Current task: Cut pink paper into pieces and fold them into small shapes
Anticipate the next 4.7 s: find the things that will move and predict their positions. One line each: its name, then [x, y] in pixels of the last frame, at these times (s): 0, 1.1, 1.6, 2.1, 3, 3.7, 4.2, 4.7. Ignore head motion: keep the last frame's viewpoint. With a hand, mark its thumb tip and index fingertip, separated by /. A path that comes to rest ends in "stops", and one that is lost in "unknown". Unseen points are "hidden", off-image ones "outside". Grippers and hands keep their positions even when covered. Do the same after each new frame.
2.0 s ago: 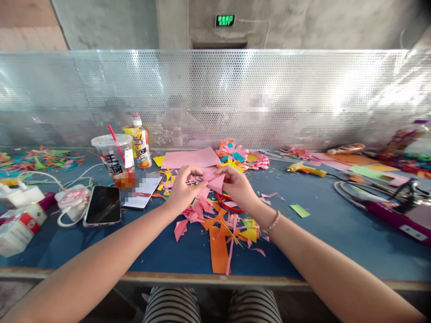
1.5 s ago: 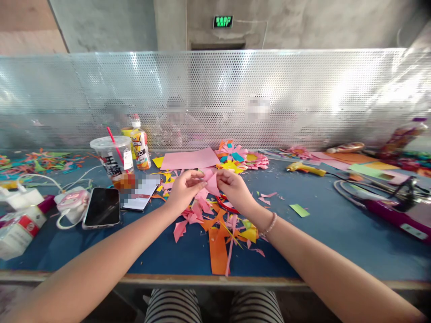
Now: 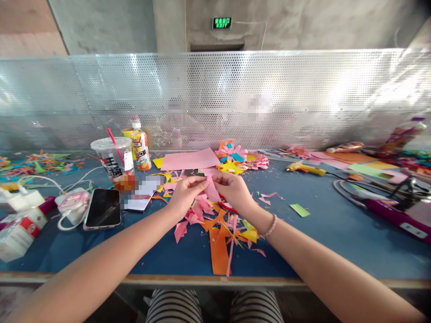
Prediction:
small pink paper piece: [211, 188] [210, 189] [209, 188] [211, 191] [206, 180] [210, 179] [212, 177] [215, 179]
left hand: [208, 182]/[209, 179] [210, 183]/[207, 182] [207, 182]/[206, 181] [211, 187]/[215, 188] [205, 183]/[207, 179] [205, 183]/[205, 179] [205, 183]/[208, 182] [208, 185]/[211, 182]
right hand: [212, 183]/[209, 182] [211, 184]/[210, 185] [210, 184]/[209, 184] [207, 186]/[208, 183] [215, 178]/[215, 176] [217, 179]/[217, 175] [221, 181]/[217, 175] [215, 185]/[214, 180]

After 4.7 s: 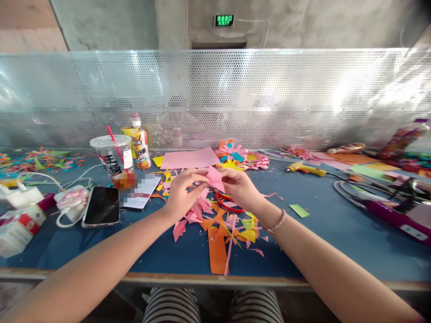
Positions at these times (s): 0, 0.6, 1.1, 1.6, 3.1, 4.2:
small pink paper piece: [214, 179] [215, 184] [216, 186] [218, 189] [216, 185] [211, 190]
left hand: [207, 184]/[210, 181] [207, 181]/[207, 178] [206, 180]/[208, 173] [205, 182]/[201, 183] [211, 185]/[208, 183] [209, 185]/[208, 186]
right hand: [214, 184]/[213, 179] [211, 187]/[210, 184] [210, 190]/[209, 187] [219, 189]/[214, 185] stops

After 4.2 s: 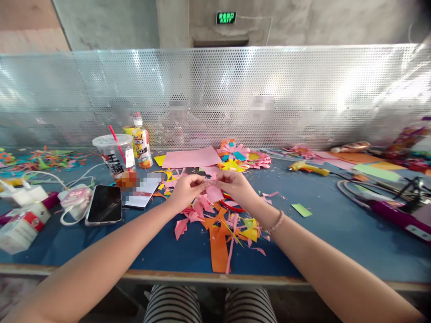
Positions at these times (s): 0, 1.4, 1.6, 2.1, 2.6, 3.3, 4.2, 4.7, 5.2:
small pink paper piece: [213, 189] [210, 184] [211, 180] [211, 179] [214, 184] [212, 182] [213, 181] [216, 183] [212, 180]
left hand: [210, 184]/[209, 186] [208, 182]/[207, 179] [208, 181]/[204, 178] [206, 179]/[204, 179] [211, 183]/[208, 179] [207, 180]/[207, 175] [208, 179]/[208, 176] [210, 182]/[210, 178] [206, 177]/[206, 172]
right hand: [211, 181]/[218, 185] [214, 179]/[214, 176] [217, 176]/[216, 173] [222, 178]/[215, 175] [219, 183]/[212, 181] [212, 181]/[207, 179] [212, 183]/[212, 172] [215, 183]/[215, 176] [216, 179]/[214, 176]

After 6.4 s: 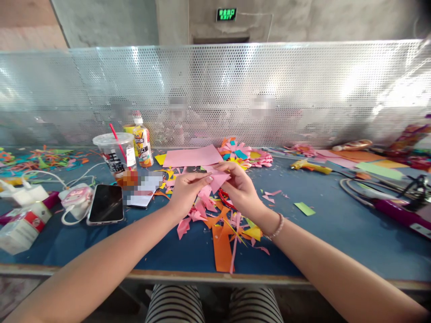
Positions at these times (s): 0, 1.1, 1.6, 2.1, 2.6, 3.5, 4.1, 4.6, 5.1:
small pink paper piece: [218, 181] [215, 176] [215, 176] [214, 176] [213, 179] [216, 180] [215, 180] [210, 175] [211, 175]
left hand: [212, 179]/[213, 174] [210, 176]/[211, 176] [213, 180]/[213, 171] [210, 176]/[206, 173] [210, 177]/[209, 178] [213, 180]/[213, 177] [216, 183]/[215, 181] [209, 177]/[204, 176] [215, 182]/[207, 181]
right hand: [221, 180]/[218, 170] [221, 173]/[224, 166] [224, 173]/[219, 169] [219, 179]/[213, 180] [221, 184]/[211, 184] [223, 178]/[219, 179] [217, 178]/[219, 180] [211, 180]/[211, 178] [216, 178]/[216, 173]

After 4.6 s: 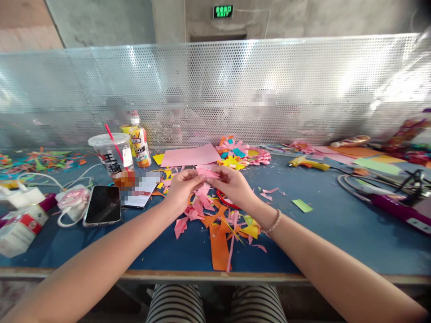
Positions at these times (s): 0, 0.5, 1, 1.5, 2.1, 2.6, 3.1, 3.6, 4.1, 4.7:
left hand: [205, 176]/[201, 175] [211, 181]/[203, 180] [206, 176]/[203, 168] [203, 175]/[201, 173] [207, 177]/[203, 177] [201, 172]/[201, 170] [210, 179]/[204, 185] [207, 179]/[203, 186] [205, 186]/[200, 192] [205, 180]/[206, 182]
right hand: [208, 179]/[208, 176] [213, 177]/[212, 171] [212, 176]/[211, 172] [212, 176]/[212, 172] [207, 180]/[210, 177] [211, 175]/[211, 176] [213, 173]/[209, 176] [209, 178]/[213, 186] [207, 183]/[206, 178] [206, 186]/[210, 189]

